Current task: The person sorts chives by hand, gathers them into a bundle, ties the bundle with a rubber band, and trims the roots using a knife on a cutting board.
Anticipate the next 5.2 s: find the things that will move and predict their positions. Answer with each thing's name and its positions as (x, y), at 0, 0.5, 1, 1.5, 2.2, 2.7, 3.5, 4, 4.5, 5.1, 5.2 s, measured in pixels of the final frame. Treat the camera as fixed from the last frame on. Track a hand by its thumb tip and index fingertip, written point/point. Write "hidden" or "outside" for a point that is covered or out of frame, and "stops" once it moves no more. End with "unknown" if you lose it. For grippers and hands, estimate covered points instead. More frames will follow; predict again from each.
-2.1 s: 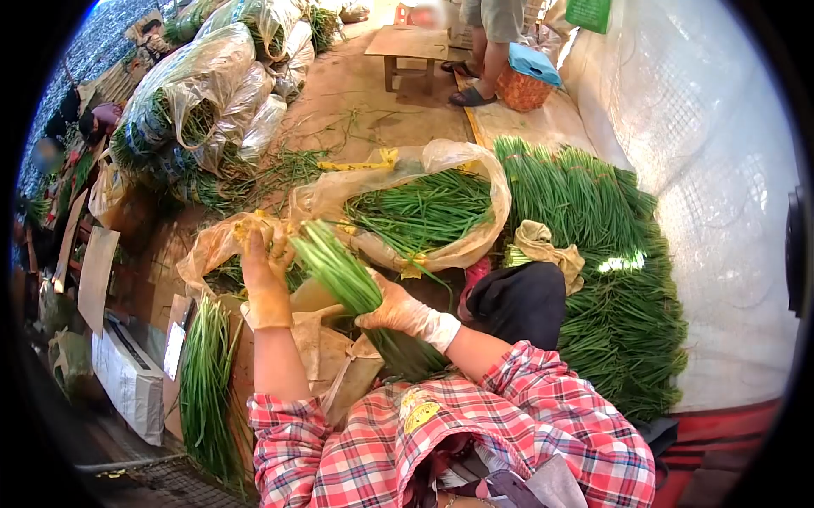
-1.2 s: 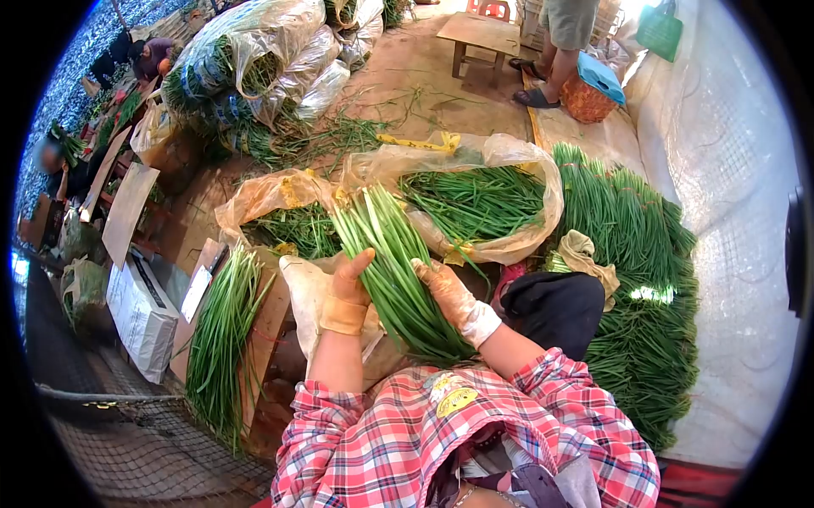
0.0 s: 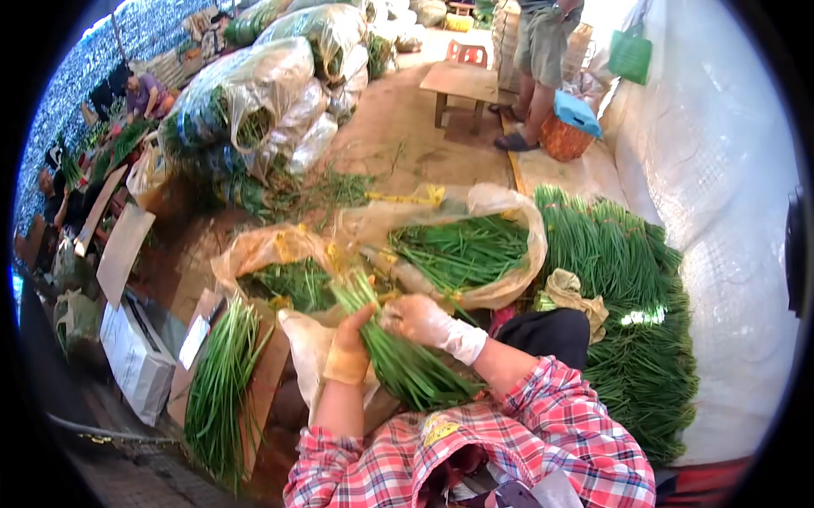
bunch of green chives: (397, 349) (385, 351) (370, 299) (419, 288) (400, 309) (394, 315) (396, 318) (344, 243) (314, 251) (186, 387) (211, 380)
left hand: (366, 304)/(375, 297) (355, 304)/(356, 291) (350, 263)/(353, 253) (250, 199)/(251, 184) (384, 258)/(397, 251) (391, 264)/(390, 251) (391, 263)/(376, 247) (317, 204)/(303, 190) (256, 224)/(252, 209) (203, 341)/(192, 323) (234, 345)/(213, 324)
right hand: (384, 326)/(391, 322) (448, 254)/(444, 226) (380, 352)/(383, 262) (422, 322)/(403, 288) (430, 314)/(399, 296) (401, 239)/(402, 228) (402, 171)/(417, 164) (348, 278)/(352, 213) (366, 295)/(355, 255) (404, 321)/(398, 298) (398, 312)/(393, 290)

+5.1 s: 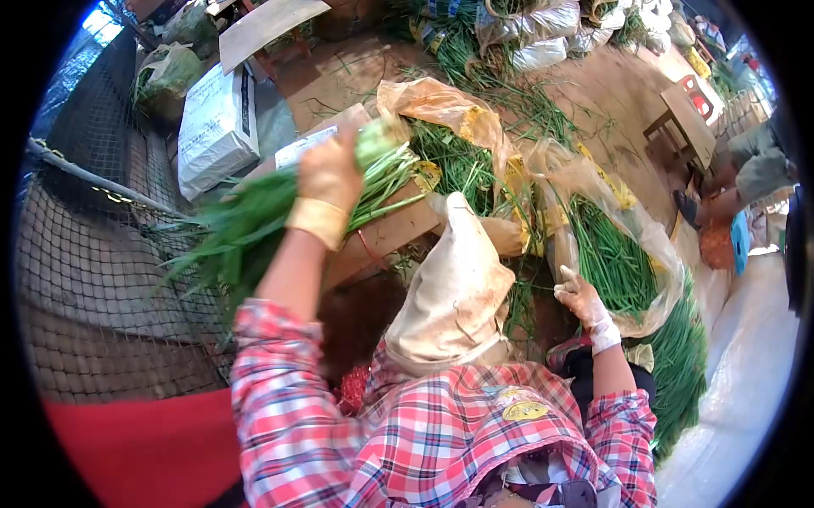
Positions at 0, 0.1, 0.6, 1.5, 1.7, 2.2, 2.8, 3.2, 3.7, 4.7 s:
bunch of green chives: (280, 203) (312, 207) (307, 218) (348, 195) (348, 195) hidden hidden hidden hidden hidden
bunch of green chives: hidden hidden hidden hidden hidden hidden (625, 236) (618, 240) (622, 239) (723, 277)
left hand: (347, 165)/(348, 136) (374, 188)/(367, 151) (371, 230)/(341, 164) (352, 229)/(337, 172) (376, 208)/(370, 152) (563, 213)/(543, 201) (597, 189)/(584, 146) (616, 210)/(611, 205) (621, 219)/(615, 211) (577, 193)/(561, 184)
right hand: (557, 294)/(563, 268) (562, 285)/(568, 258) (386, 241)/(381, 226) (603, 269)/(600, 262) (617, 265)/(615, 260) (566, 249)/(590, 224) (627, 263)/(635, 247) (627, 271)/(638, 244) (627, 236)/(630, 229) (779, 289)/(781, 283)

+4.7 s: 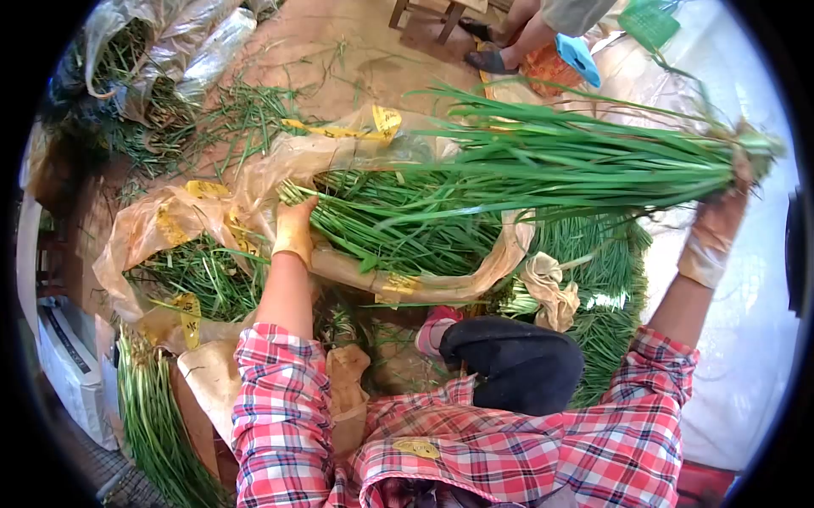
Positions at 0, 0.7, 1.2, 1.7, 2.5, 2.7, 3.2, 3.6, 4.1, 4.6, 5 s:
bunch of green chives: (598, 163) (453, 496) (366, 467) (294, 491) (293, 471) (291, 487) (282, 487) (303, 474) (281, 456) (280, 481) (279, 457)
left hand: (311, 195)/(293, 194) outside/(477, 477) outside/(380, 502) outside outside outside outside outside outside outside/(246, 505) outside/(240, 503)
right hand: (729, 150)/(718, 123) (693, 224)/(650, 201) (551, 370)/(459, 260) (335, 454)/(335, 433) (347, 374)/(338, 309) (442, 256)/(435, 247) (307, 417)/(287, 390) (513, 237)/(494, 230) (450, 313)/(439, 300) (328, 427)/(311, 419) (415, 279)/(408, 279)

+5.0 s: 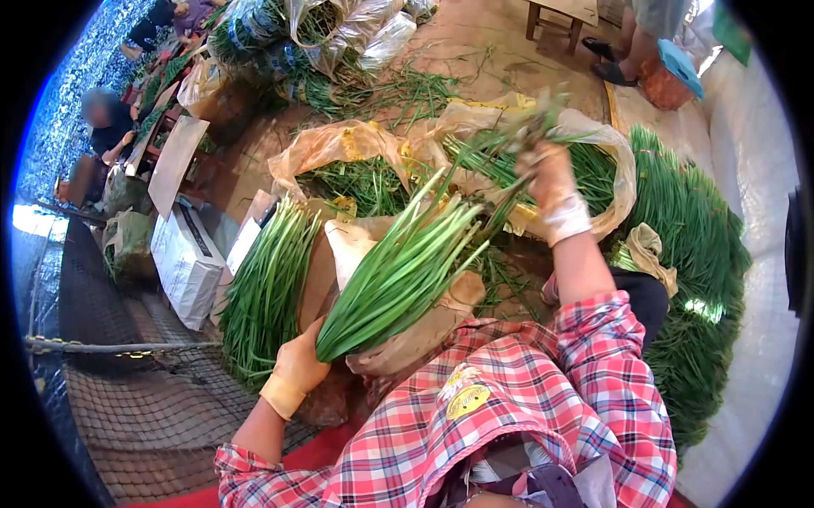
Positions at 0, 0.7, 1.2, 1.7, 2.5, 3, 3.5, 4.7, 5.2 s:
bunch of green chives: (392, 279) (397, 289) (380, 293) (280, 223) (350, 97) (406, 251) (383, 261) (454, 220) (436, 212)
left hand: (329, 350)/(327, 314) (326, 359)/(330, 317) (302, 359)/(299, 311) (286, 353)/(283, 334) (337, 325)/(342, 304) (362, 372)/(368, 372) (350, 361)/(357, 362) (415, 332)/(430, 323) (446, 311)/(437, 269)
right hand: (527, 135)/(523, 135) (464, 236)/(457, 211) (546, 132)/(541, 133) (473, 134)/(472, 122) (385, 262)/(376, 144) (529, 162)/(526, 159) (418, 244)/(419, 241) (503, 195)/(444, 187) (460, 221)/(437, 214)

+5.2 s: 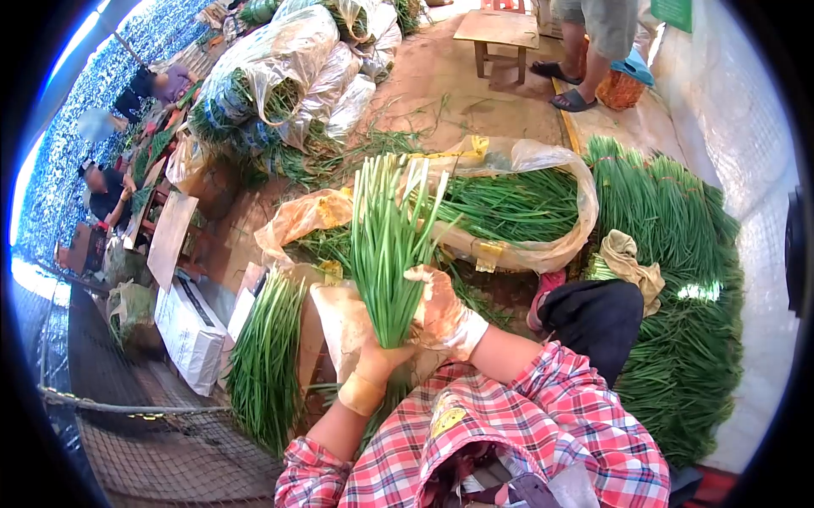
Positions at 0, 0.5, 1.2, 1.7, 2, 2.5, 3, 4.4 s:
bunch of green chives: (390, 267) (376, 286) (349, 308) (350, 297) (354, 300) (365, 299) (359, 301) (375, 312)
left hand: (415, 351)/(403, 316) (378, 359)/(370, 338) (363, 370)/(358, 355) (362, 366)/(354, 344) (366, 364)/(356, 344) (374, 369)/(363, 348) (359, 365)/(344, 340) (353, 365)/(334, 335)
right hand: (408, 272)/(388, 269) (430, 244)/(438, 228) (404, 274)/(415, 252) (393, 260)/(393, 251) (388, 263)/(388, 249) (372, 279)/(376, 246) (396, 310)/(394, 306) (399, 278)/(410, 270)

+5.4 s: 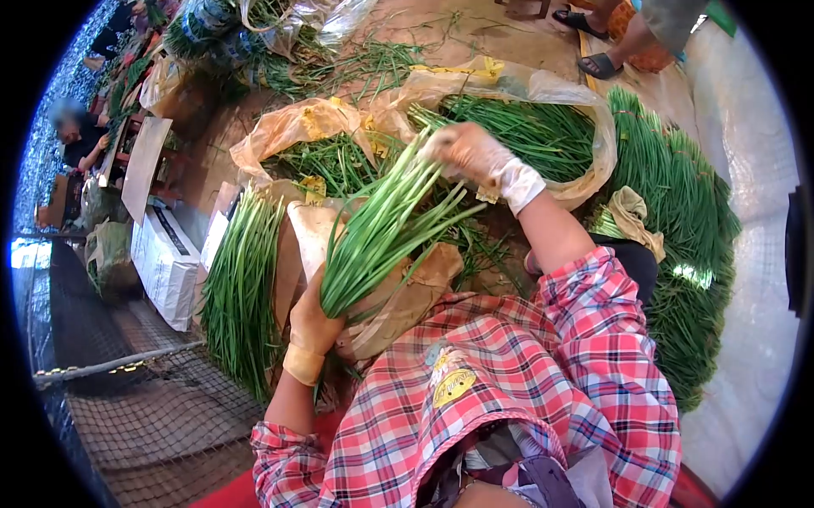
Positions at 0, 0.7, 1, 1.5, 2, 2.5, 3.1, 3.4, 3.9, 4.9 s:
bunch of green chives: (375, 235) (377, 241) (371, 237) (378, 233) (373, 219) (361, 230) (356, 227) (359, 225) (372, 232) (374, 235)
left hand: (341, 300)/(327, 263) (342, 309)/(327, 265) (343, 303)/(327, 262) (347, 304)/(330, 261) (352, 299)/(326, 255) (356, 324)/(359, 312) (356, 314)/(362, 306) (356, 318)/(364, 307) (378, 325)/(380, 306) (373, 331)/(376, 319)
right hand: (435, 149)/(435, 149) (405, 228)/(416, 235) (447, 245)/(456, 248) (387, 279)/(390, 284) (364, 303)/(369, 288) (483, 205)/(473, 196) (451, 258)/(440, 252) (435, 178)/(425, 175) (386, 203)/(387, 176) (407, 215)/(404, 209)

